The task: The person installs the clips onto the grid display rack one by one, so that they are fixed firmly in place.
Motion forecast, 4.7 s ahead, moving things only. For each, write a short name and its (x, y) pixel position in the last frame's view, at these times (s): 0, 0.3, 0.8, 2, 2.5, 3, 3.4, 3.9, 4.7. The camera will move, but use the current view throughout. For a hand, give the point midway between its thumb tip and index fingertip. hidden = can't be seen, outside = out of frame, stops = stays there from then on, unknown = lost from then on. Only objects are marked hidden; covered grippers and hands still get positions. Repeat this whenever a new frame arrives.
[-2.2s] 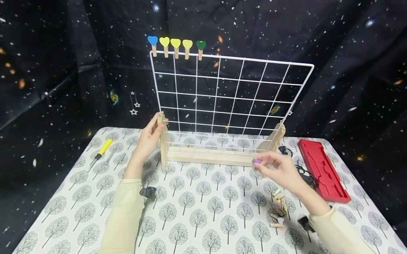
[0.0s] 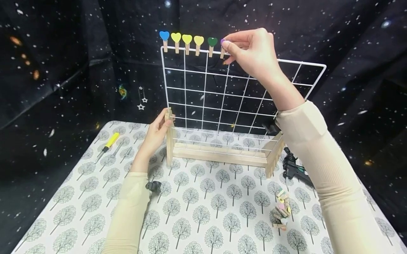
teal heart clip: (281, 193) (281, 193) (281, 193) (281, 192) (283, 186) (285, 177) (280, 143) (256, 85) (241, 47)
right hand: (219, 45) (228, 51) (254, 139) (277, 190) (280, 185) (279, 178) (272, 144) (254, 85) (238, 47)

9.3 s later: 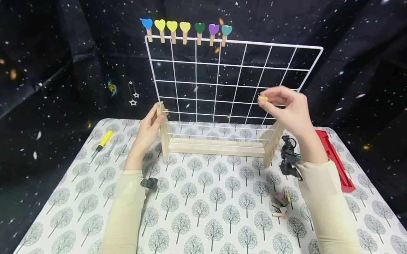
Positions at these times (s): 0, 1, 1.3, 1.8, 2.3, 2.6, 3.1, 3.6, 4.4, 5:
golden yellow heart clip: (263, 99) (245, 30) (244, 28) (238, 35) stops
pink heart clip: (280, 196) (280, 196) (280, 196) (280, 196) (280, 196) (280, 196) (280, 196) (281, 198) (286, 198) (288, 192)
right hand: (257, 100) (243, 28) (241, 26) (234, 33) (240, 44) (249, 85) (264, 161) (275, 195) (280, 197) (280, 190)

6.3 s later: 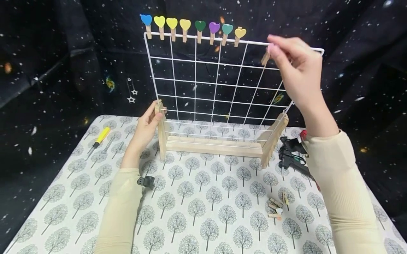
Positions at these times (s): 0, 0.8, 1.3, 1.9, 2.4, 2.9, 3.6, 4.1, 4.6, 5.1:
pink heart clip: (267, 55) (252, 38) stops
yellow heart clip: (286, 198) (286, 198) (286, 198) (286, 198) (286, 198) (286, 198) (286, 201) (288, 203) (265, 176) (258, 98)
right hand: (265, 47) (248, 32) (249, 30) (258, 41) (250, 124) (274, 183) (279, 200) (280, 201) (258, 175) (253, 100)

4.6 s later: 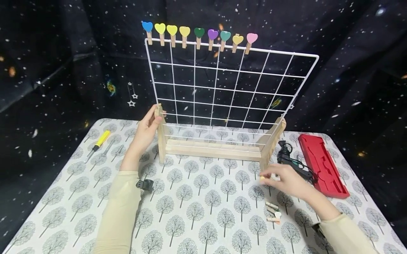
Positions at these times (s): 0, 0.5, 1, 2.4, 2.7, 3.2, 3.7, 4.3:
yellow heart clip: (263, 178) (255, 102) (272, 40) (264, 46) stops
right hand: (256, 178) (250, 104) (270, 39) (262, 41) (262, 42) (263, 43) (275, 51) (262, 160)

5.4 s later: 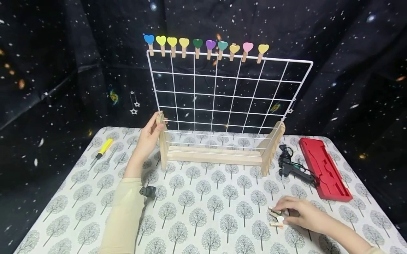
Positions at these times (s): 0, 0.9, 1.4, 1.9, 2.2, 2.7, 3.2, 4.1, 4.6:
dark green heart clip: (275, 210) (275, 207) (276, 202) (278, 179) (279, 138) (280, 67) (280, 48) (275, 55) (276, 54)
right hand: (273, 213) (271, 209) (274, 199) (274, 179) (281, 137) (286, 64) (282, 40) (274, 47) (273, 48)

